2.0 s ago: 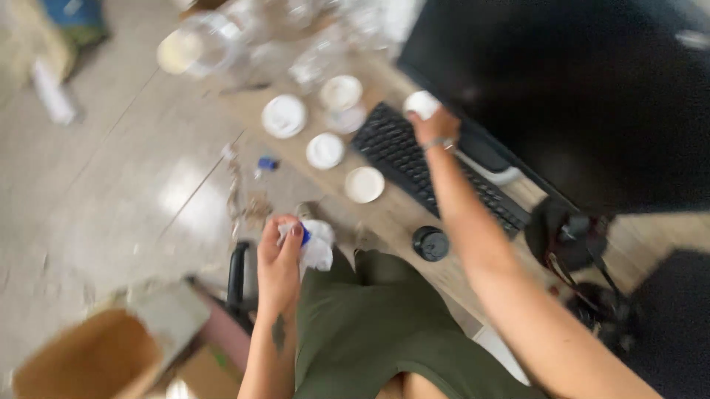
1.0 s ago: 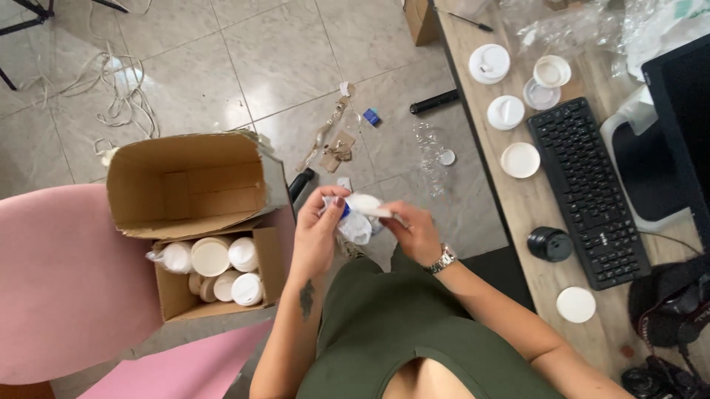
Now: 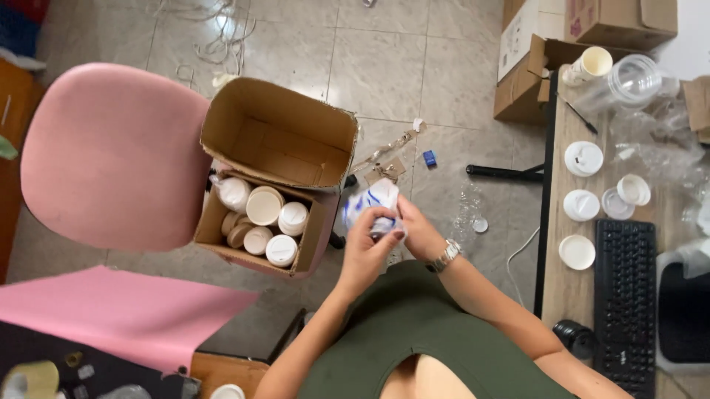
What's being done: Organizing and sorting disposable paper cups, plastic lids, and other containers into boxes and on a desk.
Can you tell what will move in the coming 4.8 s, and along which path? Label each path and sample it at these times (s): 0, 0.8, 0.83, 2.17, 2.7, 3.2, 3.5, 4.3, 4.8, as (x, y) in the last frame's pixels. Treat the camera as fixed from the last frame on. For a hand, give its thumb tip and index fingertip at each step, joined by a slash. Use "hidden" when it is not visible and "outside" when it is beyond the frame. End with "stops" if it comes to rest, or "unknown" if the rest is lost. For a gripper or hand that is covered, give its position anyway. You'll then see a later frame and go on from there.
white plastic bag with blue print: (372, 206) (350, 210) (348, 209) (337, 258) (282, 237) (218, 227) (214, 222) (230, 220) (230, 219)
left hand: (400, 231)/(392, 216) (364, 238)/(371, 241) (362, 238)/(369, 241) (338, 289)/(345, 288) (255, 273)/(265, 273) (202, 230)/(209, 227) (225, 228)/(226, 220) (228, 241)/(220, 237) (249, 238)/(219, 237)
right hand: (389, 226)/(383, 203) (358, 215)/(349, 200) (356, 218)/(346, 201) (338, 245)/(338, 244) (298, 224)/(299, 222) (281, 207)/(281, 202) (219, 204)/(220, 203) (253, 224)/(229, 224) (236, 219)/(214, 226)

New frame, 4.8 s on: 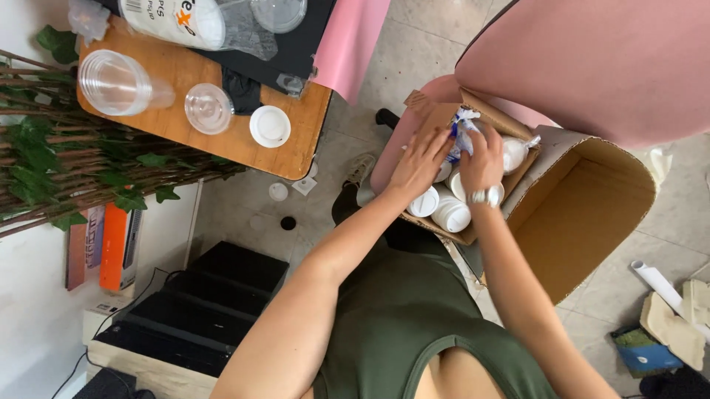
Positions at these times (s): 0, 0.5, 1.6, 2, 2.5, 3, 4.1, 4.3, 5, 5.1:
small white cup lid: (270, 126) (270, 126) (298, 152) (278, 198) (334, 242) (287, 289) hidden hidden (262, 195) (264, 194)
large white plastic lid: (278, 192) (278, 192) (278, 192) (278, 192) (278, 192) (278, 192) (278, 192) (278, 192) (276, 205) (278, 209)
large white plastic lid: (307, 168) (307, 168) (307, 168) (307, 168) (307, 168) (307, 168) (307, 168) (304, 168) (292, 170) (285, 176)
left hand: (439, 166)/(452, 138) (401, 162)/(400, 148) (286, 154)/(292, 157) (282, 190)/(274, 171) (304, 240)/(319, 242) (289, 283)/(293, 276) (274, 206)/(264, 203) unknown
right hand: (465, 153)/(466, 129) (446, 157)/(449, 142) (296, 151)/(302, 127) (282, 179)/(281, 174) (332, 217)/(331, 218) (286, 275)/(282, 271) (311, 167)/(296, 157) (318, 177)/(303, 165) (291, 178)/(284, 163) (284, 184)/(278, 172)

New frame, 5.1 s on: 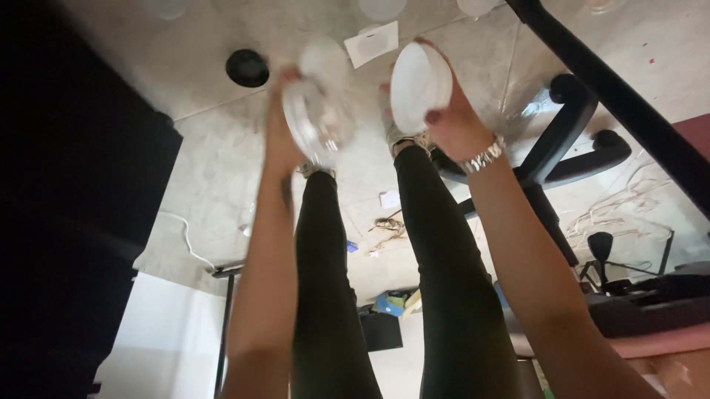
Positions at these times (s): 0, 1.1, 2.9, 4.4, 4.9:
small white cup lid: (324, 61) hidden hidden hidden (359, 149)
large white plastic lid: (313, 120) (411, 165) (391, 156) (387, 282) (354, 221)
large white plastic lid: (420, 86) (414, 161) (391, 152) (385, 280) (353, 215)
left hand: (290, 75)/(305, 78) (379, 154)/(368, 165) (385, 155)/(370, 122) (370, 271)/(377, 214) (329, 229)/(359, 168)
right hand: (410, 122)/(416, 49) (416, 138)/(410, 126) outside (417, 313)/(379, 236) (470, 24)/(478, 5)

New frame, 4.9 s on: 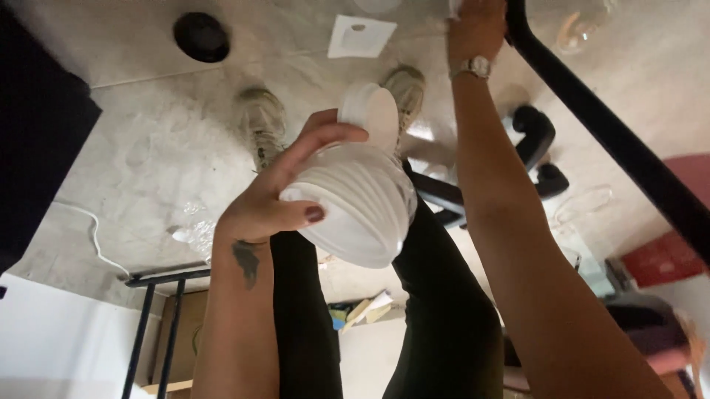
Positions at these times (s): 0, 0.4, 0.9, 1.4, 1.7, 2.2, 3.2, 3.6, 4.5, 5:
small white cup lid: (369, 113) (236, 208) hidden hidden outside outside outside outside outside hidden
large white plastic lid: (349, 207) (300, 285) hidden hidden outside outside outside stops
large white plastic lid: (355, 197) (300, 281) hidden hidden outside outside hidden hidden hidden hidden
round white plastic lid: (456, 9) (521, 267) hidden hidden outside outside hidden hidden hidden hidden
left hand: (321, 214)/(362, 140) (267, 317)/(237, 223) unknown
right hand: (461, 20)/(473, 1) (474, 228)/(514, 172) unknown

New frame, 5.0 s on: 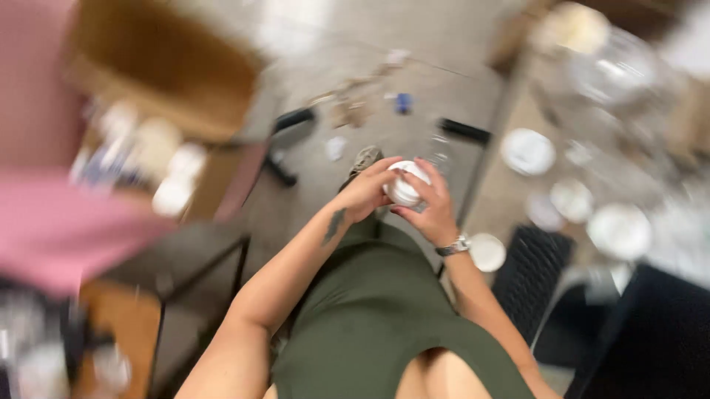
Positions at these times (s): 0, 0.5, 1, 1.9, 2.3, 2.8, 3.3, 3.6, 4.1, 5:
short stack of white cup lids: (406, 183) (250, 229) (170, 224) (163, 220) (177, 199) (182, 199) (187, 194) (187, 194) (187, 194) hidden
small cardboard box with flaps: (150, 166) (150, 166) (150, 166) (150, 166) (150, 166) (150, 166) (148, 160) (162, 150) (136, 163) (143, 157)
left hand: (398, 173)/(401, 159) (213, 240)/(228, 209) (136, 228)/(149, 212) (131, 227)/(135, 213) (150, 212)/(153, 208) (182, 205)/(180, 216) (185, 212)/(187, 218) (183, 214)/(193, 220) (170, 224)/(176, 227) (163, 202)/(153, 213)
right hand: (391, 209)/(402, 173) (246, 257)/(230, 210) (157, 207)/(154, 174) (174, 195)/(141, 169) (181, 213)/(136, 203) (177, 222)/(148, 207) (210, 152)/(219, 143) (212, 143)/(229, 136) (166, 139)/(180, 136) (157, 170)/(130, 145)

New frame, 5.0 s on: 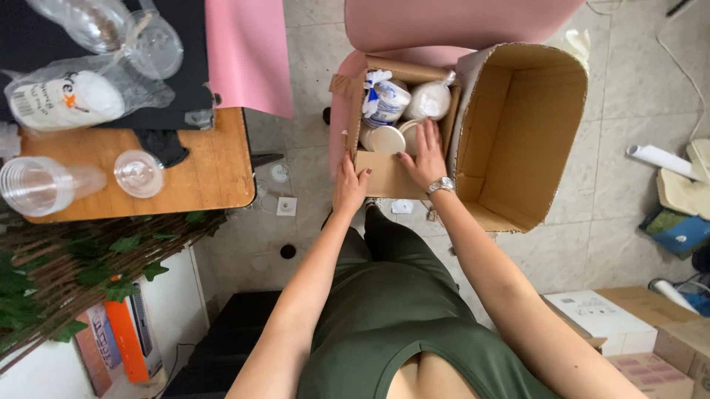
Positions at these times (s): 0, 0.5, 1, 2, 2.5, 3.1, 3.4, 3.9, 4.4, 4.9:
small cardboard box with flaps: (402, 127) (396, 131) (365, 132) (363, 141) (361, 141) (358, 136) (364, 146) (367, 148) (379, 170) (390, 180)
left hand: (368, 168)/(346, 152) (329, 157)/(330, 167) (308, 172)/(304, 172) (359, 185)/(327, 143) (359, 182)/(323, 142) (295, 176)/(291, 171) (292, 173)/(282, 161) (322, 152)/(314, 134) (325, 135)/(318, 122) (361, 164)/(329, 126)
right hand: (397, 152)/(417, 122) (436, 171)/(445, 175) (415, 169)/(416, 170) (379, 197)/(385, 162) (403, 106)/(416, 99) (404, 86)/(401, 66) (423, 87)/(412, 75) (401, 76)/(396, 96) (396, 149)/(395, 140) (380, 175)/(396, 153)

